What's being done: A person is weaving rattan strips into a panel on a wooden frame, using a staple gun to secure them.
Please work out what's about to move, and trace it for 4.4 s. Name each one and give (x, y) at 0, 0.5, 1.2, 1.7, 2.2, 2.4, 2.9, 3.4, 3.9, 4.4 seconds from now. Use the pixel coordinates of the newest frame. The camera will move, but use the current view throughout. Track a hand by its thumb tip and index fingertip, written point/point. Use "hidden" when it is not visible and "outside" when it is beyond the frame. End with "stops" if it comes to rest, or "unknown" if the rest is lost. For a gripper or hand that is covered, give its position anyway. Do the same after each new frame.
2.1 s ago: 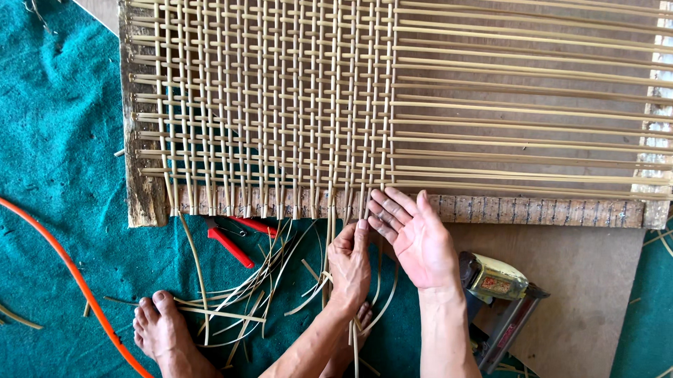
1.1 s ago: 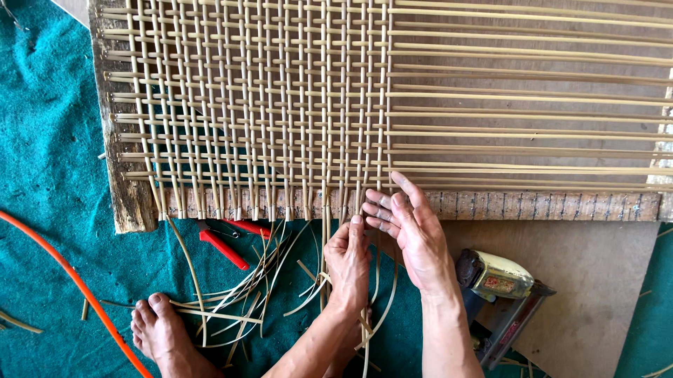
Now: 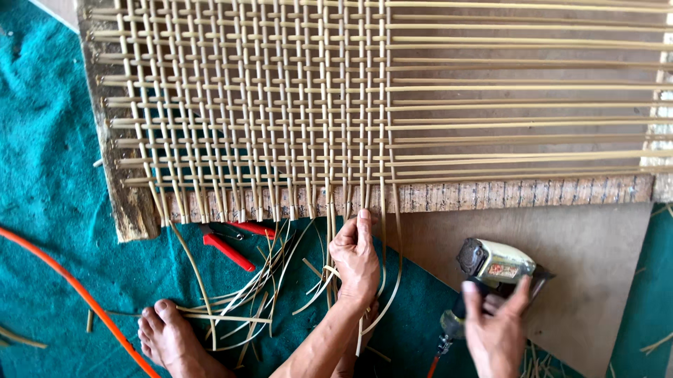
pneumatic staple gun: (494, 277) (498, 291) (415, 251) (423, 256) (441, 256) (438, 249) (425, 232) (416, 233) (421, 252) (417, 253)
left hand: (362, 214)/(379, 227) (362, 215)/(370, 238) (361, 217)/(364, 243) (362, 218)/(370, 244) (361, 220)/(357, 225) (360, 214)/(359, 227) (369, 223)/(367, 233) (360, 227)/(364, 236) (360, 226)/(368, 243) (361, 228)/(369, 244)
right hand: (468, 282)/(535, 277) (465, 303)/(478, 310) (404, 282)/(416, 251) (407, 282)/(409, 255) (422, 279)/(424, 268) (415, 270)/(415, 269) (405, 249)/(408, 253) (396, 247)/(399, 241) (402, 268)/(405, 268) (399, 270)/(405, 278)

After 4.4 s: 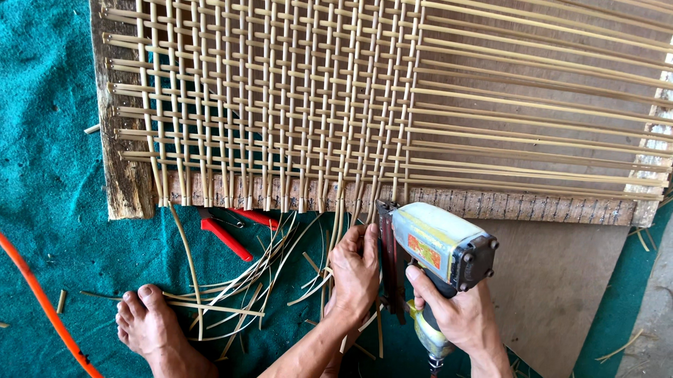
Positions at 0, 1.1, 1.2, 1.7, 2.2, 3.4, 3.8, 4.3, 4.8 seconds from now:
pneumatic staple gun: (436, 257) (521, 290) (518, 286) (484, 278) stops
long rattan strip: (407, 164) (407, 164) (407, 164) (407, 164) (405, 150) (414, 116) (414, 99) (415, 94) (415, 85)
left hand: (372, 227)/(378, 243) (364, 218)/(367, 211) (358, 203)/(360, 194) (383, 197)/(379, 180) (361, 168)/(365, 170) (220, 116)/(174, 81) stops
right hand: (411, 272)/(415, 281) (492, 290)/(503, 315) (490, 290)/(519, 296) (485, 186)/(444, 168) (462, 104)/(402, 114) (488, 5)/(414, 49) outside/(418, 5) outside outside

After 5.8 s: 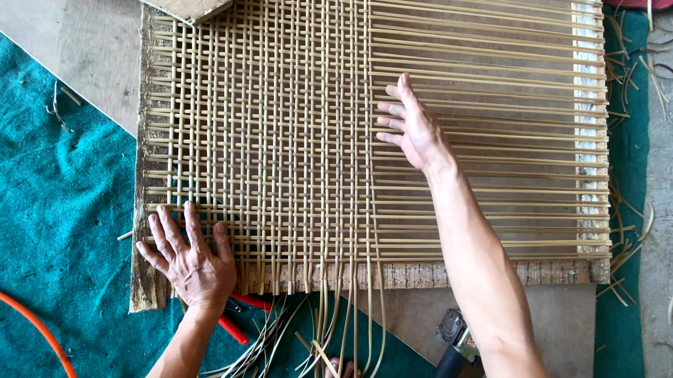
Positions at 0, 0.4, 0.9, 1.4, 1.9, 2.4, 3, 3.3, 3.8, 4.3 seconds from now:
long rattan strip: (374, 200) (374, 205) (376, 220) (373, 222) (373, 233) (376, 239) stops
left hand: (219, 226)/(188, 204) (219, 225)/(188, 204) (221, 225)/(189, 203) (221, 223)/(189, 202) (219, 225)/(189, 204) (221, 225)/(191, 205) (303, 272)/(306, 262) (368, 304)/(368, 314) (380, 299)/(372, 301) (380, 290)/(385, 296)
right hand: (406, 81)/(383, 92) (414, 82)/(385, 93) (407, 161)/(385, 165) (408, 160)/(385, 163) (401, 207)/(380, 197) (411, 225)/(390, 215) (404, 217)/(382, 218) (401, 228)/(381, 217) (402, 223)/(383, 220) (405, 216)/(383, 219)

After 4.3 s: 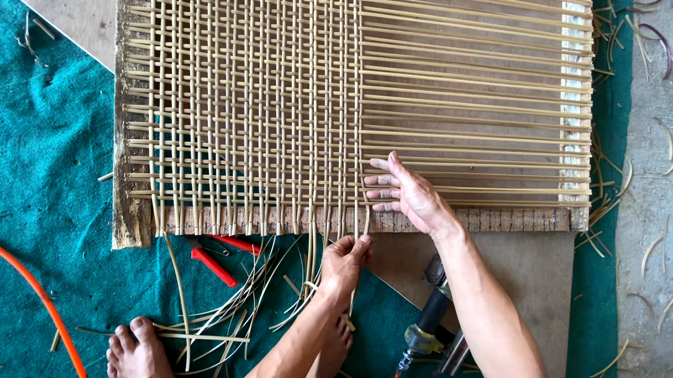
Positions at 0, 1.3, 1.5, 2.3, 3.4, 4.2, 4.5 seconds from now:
left hand: (368, 236)/(373, 242) (358, 234)/(370, 241) (357, 234)/(369, 241) (360, 235)/(372, 242) (359, 236)/(373, 243) (357, 231)/(371, 239) (356, 229)/(370, 238)
right hand: (393, 150)/(372, 162) (384, 165)/(371, 164) (391, 155)/(374, 157) (395, 113)/(371, 122) (394, 37)/(370, 56) (396, 177)/(374, 174) (392, 177)/(368, 172)

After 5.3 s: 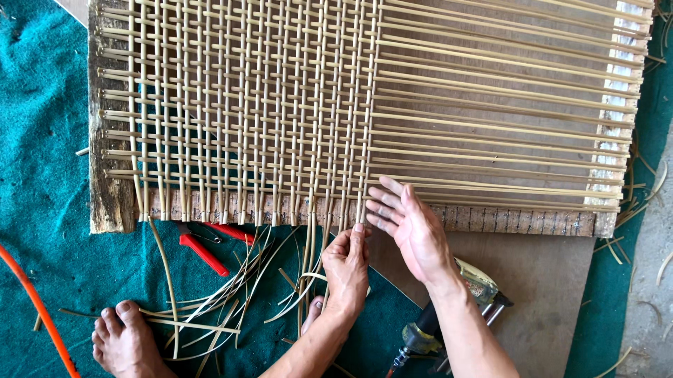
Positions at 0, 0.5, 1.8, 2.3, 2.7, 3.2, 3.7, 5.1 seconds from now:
pneumatic staple gun: (470, 294) (470, 294) (456, 300) (418, 277) (406, 265) (411, 267) (408, 266) (478, 294)
left hand: (359, 226)/(372, 234) (359, 222)/(371, 232) (358, 229)/(371, 237) (356, 229)/(365, 248) (356, 230)/(363, 251) (357, 230)/(368, 241) (356, 230)/(366, 245) (227, 244)/(166, 239)
right hand: (411, 189)/(384, 177) (412, 170)/(379, 169) (440, 310)/(493, 301) (401, 299)/(417, 270) (393, 288)/(405, 281) (397, 285)/(404, 263) (390, 284)/(399, 260) (463, 299)/(499, 285)

